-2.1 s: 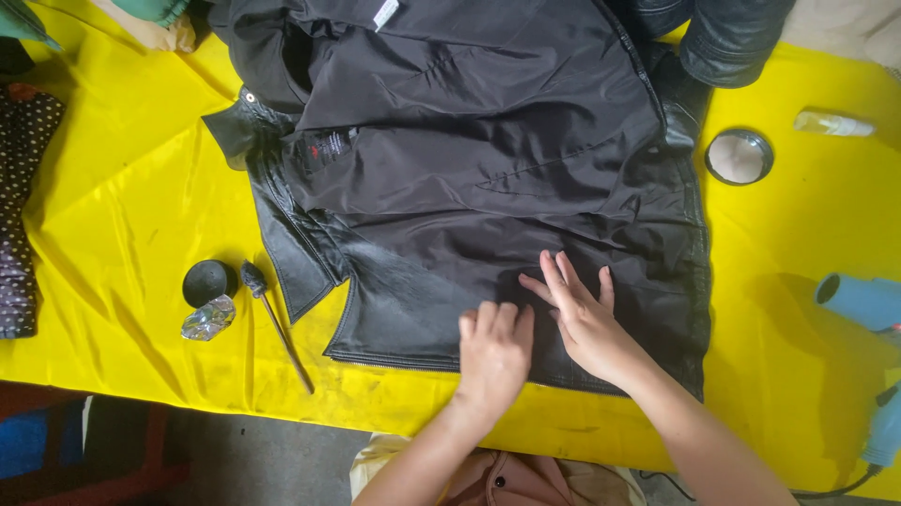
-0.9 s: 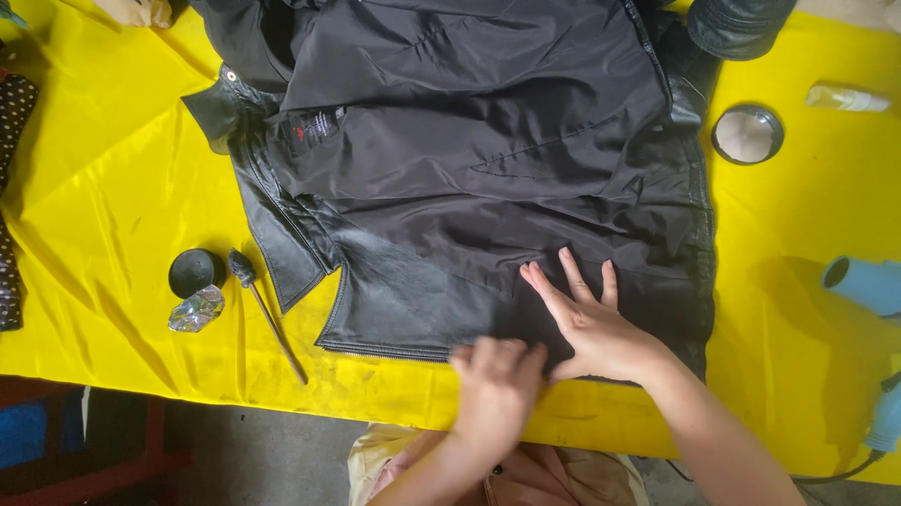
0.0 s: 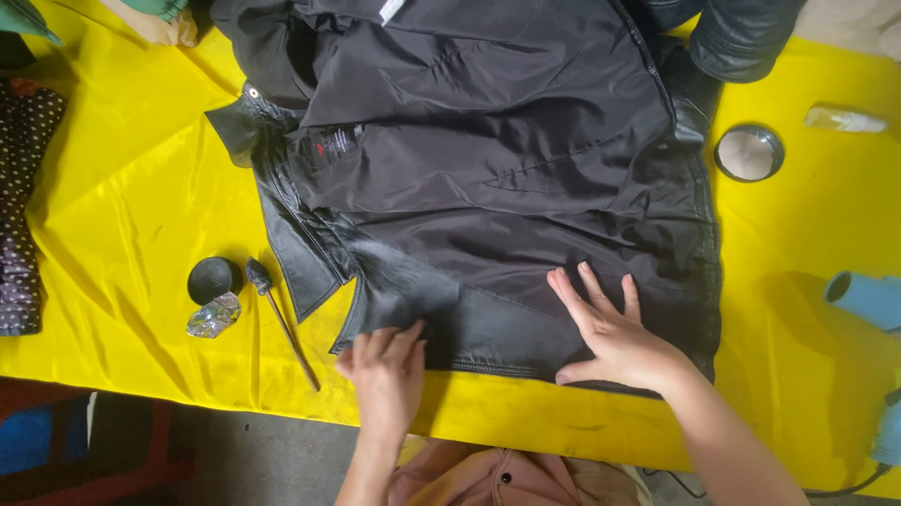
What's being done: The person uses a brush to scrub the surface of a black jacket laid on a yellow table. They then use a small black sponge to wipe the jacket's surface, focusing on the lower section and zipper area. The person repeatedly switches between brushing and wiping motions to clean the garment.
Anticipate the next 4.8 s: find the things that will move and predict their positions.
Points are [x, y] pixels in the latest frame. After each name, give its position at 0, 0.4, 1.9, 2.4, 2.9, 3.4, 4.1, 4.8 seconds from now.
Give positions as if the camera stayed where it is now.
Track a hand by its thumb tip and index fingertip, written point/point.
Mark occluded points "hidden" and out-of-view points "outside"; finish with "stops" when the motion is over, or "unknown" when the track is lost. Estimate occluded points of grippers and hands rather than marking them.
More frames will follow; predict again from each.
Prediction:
left hand: [417, 343]/[419, 322] [446, 297]/[453, 287] [448, 360]/[457, 342] [465, 373]/[476, 355] [481, 376]/[494, 359] [371, 361]/[381, 334] [384, 364]/[388, 341] [385, 260]/[392, 256]
right hand: [558, 381]/[552, 274] [472, 354]/[482, 250] [510, 385]/[490, 277] [512, 386]/[491, 276] [512, 388]/[490, 276] [511, 389]/[490, 277] [404, 292]/[388, 202] [402, 294]/[395, 206]

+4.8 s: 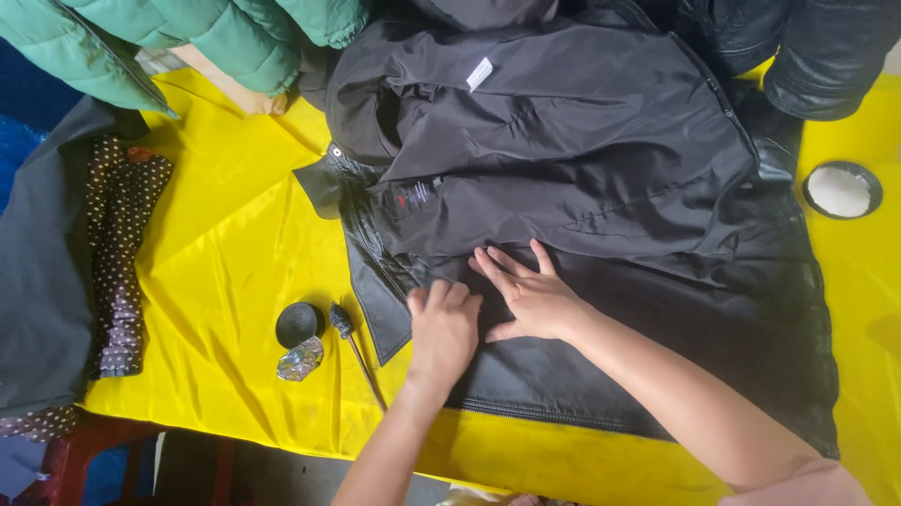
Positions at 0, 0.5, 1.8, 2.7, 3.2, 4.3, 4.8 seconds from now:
left hand: [467, 303]/[473, 300] [369, 269]/[372, 257] [431, 300]/[435, 290] [433, 318]/[440, 306] [472, 325]/[481, 323] [487, 397]/[497, 375] [580, 428]/[592, 413]
right hand: [486, 338]/[477, 251] [473, 334]/[442, 246] [520, 360]/[485, 257] [536, 383]/[497, 272] [534, 415]/[517, 301] [542, 413]/[515, 305] [608, 426]/[588, 321]

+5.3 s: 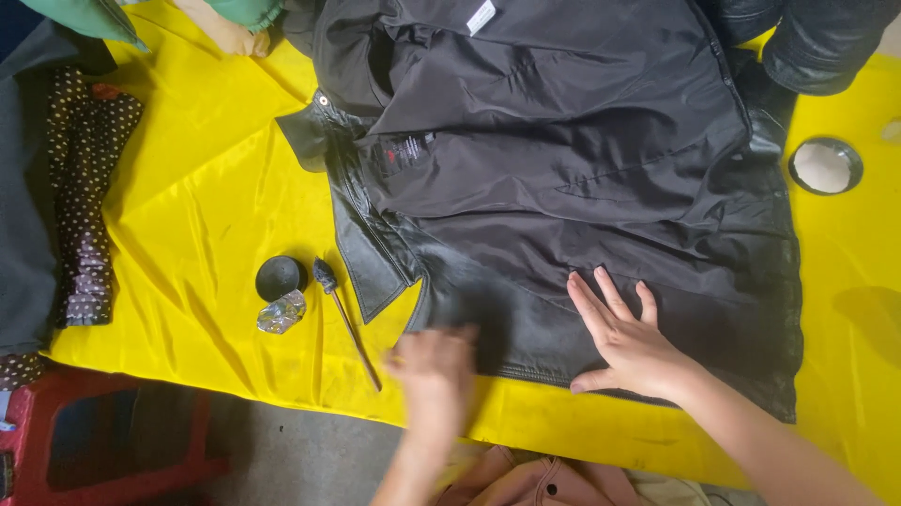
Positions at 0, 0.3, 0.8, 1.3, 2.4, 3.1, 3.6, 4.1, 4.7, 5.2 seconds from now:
small black sponge: hidden hidden hidden [375, 330] [466, 230] [529, 243] [580, 253] stops
thin long-handled brush with black head: [348, 323] [348, 323] [348, 323] [348, 323] [348, 323] [348, 323] [348, 323] [355, 310] [343, 313] [215, 330]
left hand: [461, 358]/[473, 336] [474, 326]/[485, 315] [485, 317]/[494, 310] [383, 343]/[371, 327] [481, 250]/[478, 231] [483, 270]/[461, 238] [540, 315]/[523, 262] [390, 349]/[362, 319] [358, 344]/[350, 315] [194, 368]/[202, 341]
right hand: [571, 391]/[569, 284] [571, 390]/[569, 286] [564, 388]/[568, 284] [676, 357]/[672, 305] [821, 415]/[795, 420] [813, 411]/[797, 414] [812, 413]/[796, 415] [809, 411]/[793, 414] [814, 408]/[806, 400] [500, 358]/[475, 330]

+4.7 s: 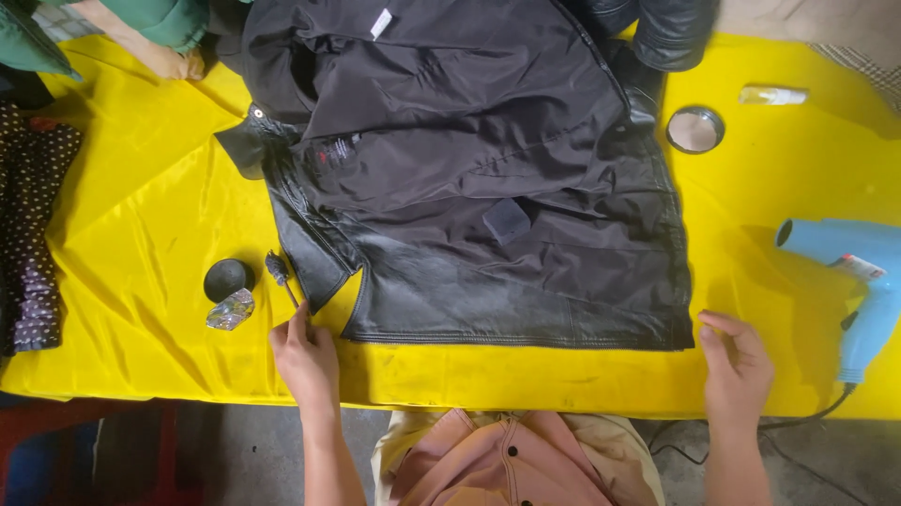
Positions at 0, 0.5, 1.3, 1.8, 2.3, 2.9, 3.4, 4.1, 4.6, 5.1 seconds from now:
thin long-handled brush with black head: [297, 306] [171, 332] [188, 315] [301, 382] [512, 391] [574, 378] [602, 379] [567, 363] [546, 352] [524, 344]
left hand: [311, 330]/[301, 305] [149, 363]/[155, 338] [152, 348]/[160, 319] [284, 409]/[297, 397] [523, 393]/[536, 395] [592, 399]/[599, 383] [605, 402]/[617, 390] [578, 400]/[584, 388] [558, 385]/[563, 373] [524, 355]/[533, 349]
right hand: [701, 324]/[695, 319] [435, 318]/[411, 295] [332, 296]/[315, 231] [548, 264]/[529, 226] [677, 348]/[678, 316] [648, 350]/[653, 303] stops

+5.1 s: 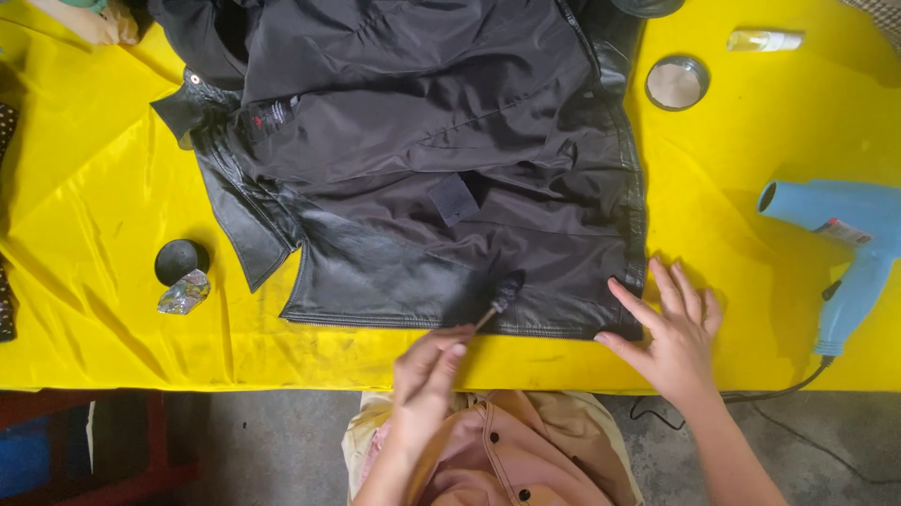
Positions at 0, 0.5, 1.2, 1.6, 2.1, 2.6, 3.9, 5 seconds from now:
thin long-handled brush with black head: [472, 332] [457, 302] [480, 302] [512, 309] [492, 326] [501, 329] [570, 342] [546, 352]
left hand: [462, 348]/[474, 341] [449, 286]/[465, 306] [489, 292]/[495, 307] [521, 300]/[522, 315] [491, 321]/[500, 328] [503, 329]/[512, 334] [570, 349]/[568, 354] [558, 368]/[553, 365]
right hand: [602, 335]/[609, 289] [561, 326]/[547, 278] [558, 328]/[543, 272] [560, 331]/[545, 275] [570, 345]/[542, 268] [587, 349]/[563, 274] [614, 352]/[595, 274] [627, 349]/[616, 263]

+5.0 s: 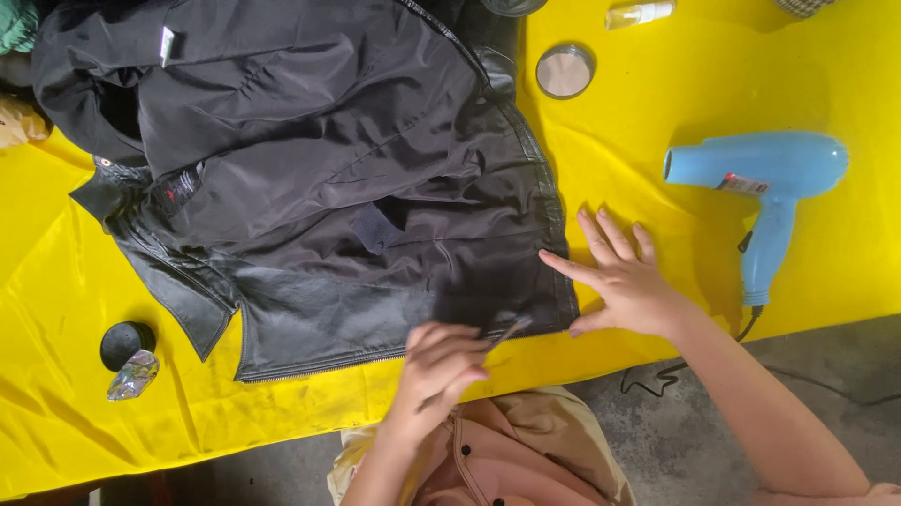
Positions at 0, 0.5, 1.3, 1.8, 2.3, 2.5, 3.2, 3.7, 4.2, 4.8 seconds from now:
thin long-handled brush with black head: [474, 361] [444, 363] [432, 366] [465, 355] [449, 350] [388, 379] [456, 348] [449, 353] [395, 348] [398, 374]
left hand: [486, 375]/[485, 372] [453, 376]/[457, 379] [436, 376]/[442, 379] [465, 367]/[469, 372] [446, 358]/[460, 359] [361, 381]/[385, 382] [463, 362]/[467, 364] [459, 366]/[455, 365] [396, 360]/[402, 364] [394, 392]/[403, 394]
right hand: [572, 334]/[541, 255] [574, 333]/[542, 256] [574, 333]/[539, 256] [586, 316]/[538, 258] [567, 299]/[536, 260] [572, 293]/[545, 258] [561, 330]/[540, 259] stops

